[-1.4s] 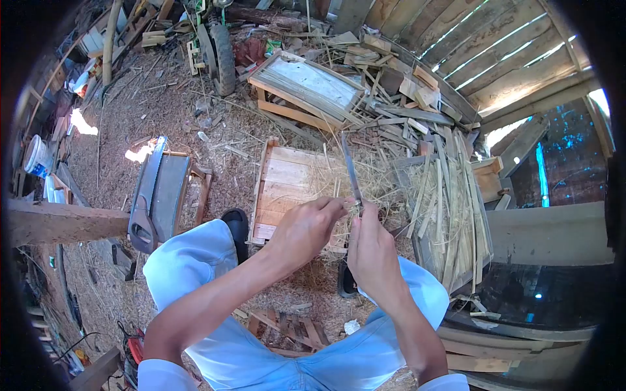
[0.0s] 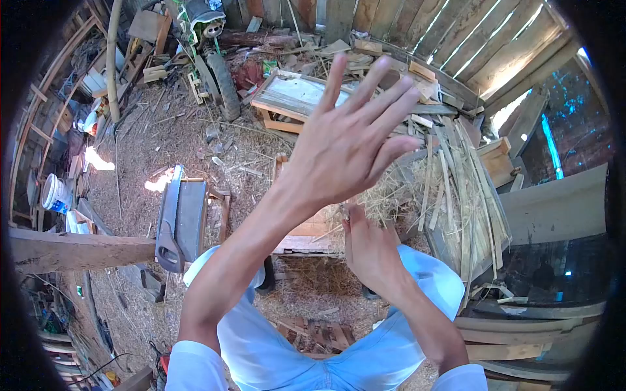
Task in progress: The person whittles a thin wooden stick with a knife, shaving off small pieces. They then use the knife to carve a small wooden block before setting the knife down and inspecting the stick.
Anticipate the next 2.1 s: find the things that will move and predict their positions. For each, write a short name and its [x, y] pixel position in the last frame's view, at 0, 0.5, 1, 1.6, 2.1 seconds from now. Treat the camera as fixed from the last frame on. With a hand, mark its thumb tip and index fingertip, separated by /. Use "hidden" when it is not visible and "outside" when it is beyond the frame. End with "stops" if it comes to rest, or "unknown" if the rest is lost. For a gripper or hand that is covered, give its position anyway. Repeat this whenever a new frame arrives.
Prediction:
long-bladed knife: [344, 209] [339, 210] [333, 204] [319, 210] [319, 230]
left hand: [414, 142]/[414, 89] [388, 132]/[391, 89] [354, 136]/[356, 112] [327, 235]/[325, 227] [320, 238]/[319, 232]
right hand: [350, 220]/[354, 206] [348, 224]/[356, 211] [338, 223]/[348, 226] [327, 248]/[334, 247] [326, 260]/[332, 261]

